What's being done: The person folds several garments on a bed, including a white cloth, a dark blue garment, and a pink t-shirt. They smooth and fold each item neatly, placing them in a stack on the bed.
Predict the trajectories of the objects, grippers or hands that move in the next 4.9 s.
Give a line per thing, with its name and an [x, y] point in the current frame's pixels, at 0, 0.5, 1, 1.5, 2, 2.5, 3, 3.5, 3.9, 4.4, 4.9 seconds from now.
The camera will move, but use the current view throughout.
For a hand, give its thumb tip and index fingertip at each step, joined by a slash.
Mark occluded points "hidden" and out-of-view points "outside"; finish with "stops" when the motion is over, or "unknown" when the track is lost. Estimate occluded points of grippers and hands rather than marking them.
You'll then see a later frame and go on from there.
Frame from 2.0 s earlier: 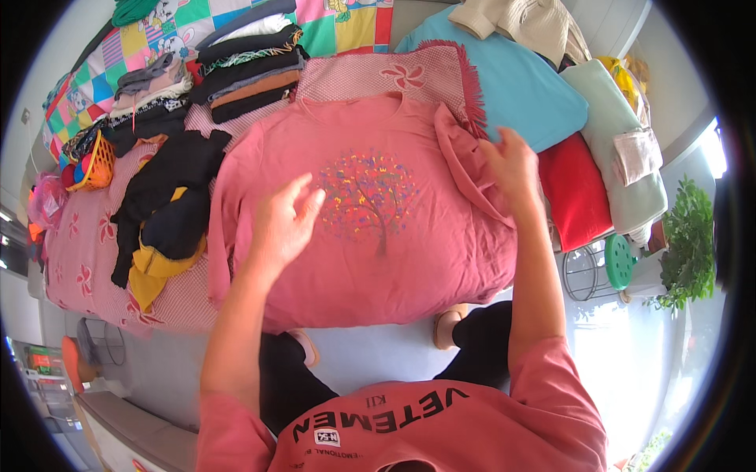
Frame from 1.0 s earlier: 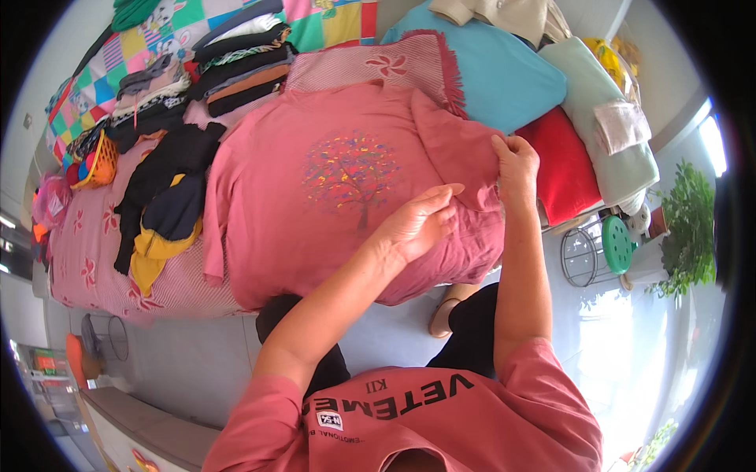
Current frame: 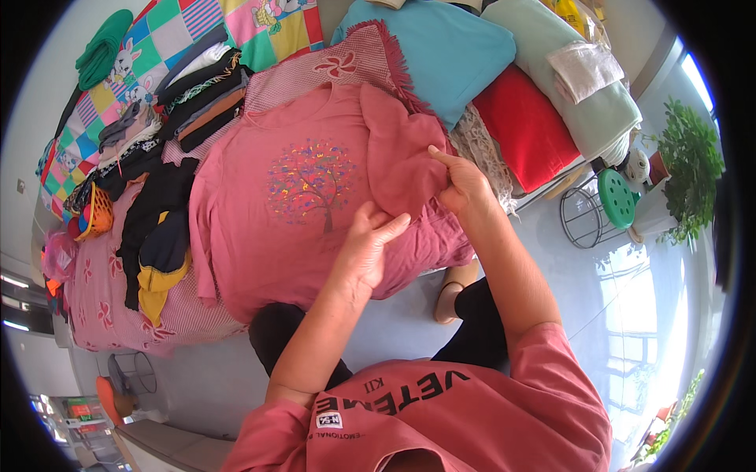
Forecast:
pink long-sleeve shirt with tree print: [321, 198] [322, 195] [330, 204] [323, 198] [321, 203] [309, 209] [302, 210] [306, 209] [283, 206] stops
left hand: [399, 210]/[383, 199] [361, 182]/[373, 173] [272, 119]/[275, 116] [267, 50]/[274, 47] [244, 44]/[251, 41] [198, 87]/[207, 81] [197, 80]/[204, 75] [227, 158]/[219, 151] [363, 245]/[351, 238] [369, 265]/[360, 259] [384, 281]/[376, 277]
right hand: [428, 147]/[423, 149] [413, 149]/[405, 159] [457, 199]/[470, 183] [450, 186]/[459, 182] [445, 235]/[453, 222] [376, 298]/[388, 281] [335, 288]/[348, 276] [367, 188]/[374, 198] [351, 91]/[363, 98] [341, 99]/[346, 95] [366, 78]/[364, 79]

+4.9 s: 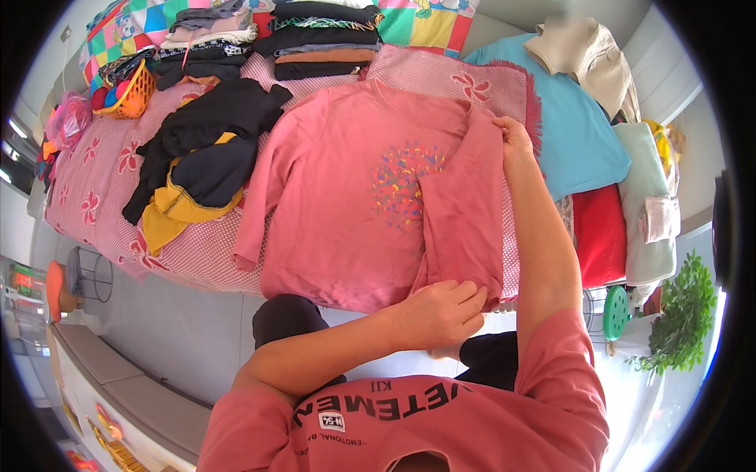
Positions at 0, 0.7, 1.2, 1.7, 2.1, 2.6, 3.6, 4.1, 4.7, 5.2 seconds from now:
pink long-sleeve shirt with tree print: [378, 198] [386, 200] [392, 202] [391, 201] [390, 205] [385, 202] [390, 207] [381, 203] stops
left hand: [469, 323]/[468, 318] [435, 231]/[424, 237] [435, 237]/[424, 241] [426, 232]/[414, 230] [422, 274]/[403, 253] [420, 301]/[416, 300] [412, 311]/[408, 303] [459, 225]/[457, 188] [490, 254]/[492, 215] [479, 308]/[491, 268]
right hand: [495, 117]/[493, 116] [504, 197]/[502, 203] [488, 262]/[492, 262] [480, 264]/[480, 267] [488, 269]/[498, 268] [475, 266]/[487, 271] [488, 263]/[501, 244] [439, 296]/[467, 242] [441, 154]/[470, 129] [444, 113]/[465, 106]

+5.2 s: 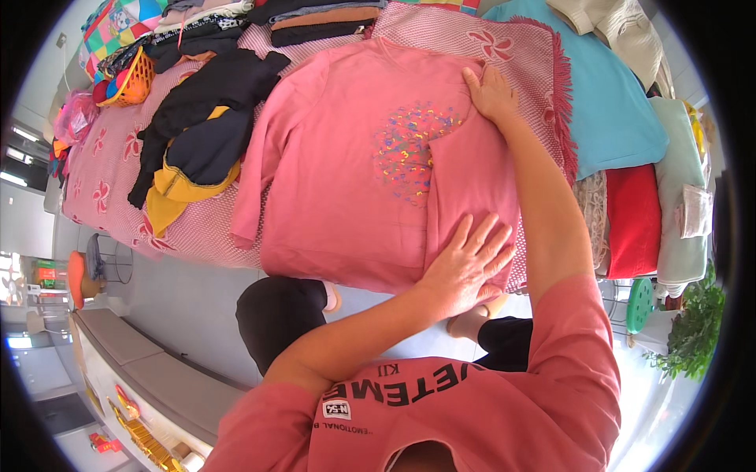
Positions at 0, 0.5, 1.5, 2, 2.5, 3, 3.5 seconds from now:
pink long-sleeve shirt with tree print: [387, 168] [387, 168] [387, 168] [384, 170] [380, 173] [402, 183] [436, 193]
left hand: [499, 291]/[514, 246] [481, 254]/[493, 223] [408, 159]/[393, 125] [253, 198]/[243, 194] [255, 185]/[250, 174] [303, 254]/[290, 251] [395, 303]/[394, 299]
right hand: [463, 72]/[486, 65] [498, 92]/[516, 75] [482, 294]/[525, 276] [451, 261]/[487, 227] [247, 154]/[255, 165] [324, 74]/[307, 79] [543, 135]/[518, 126]

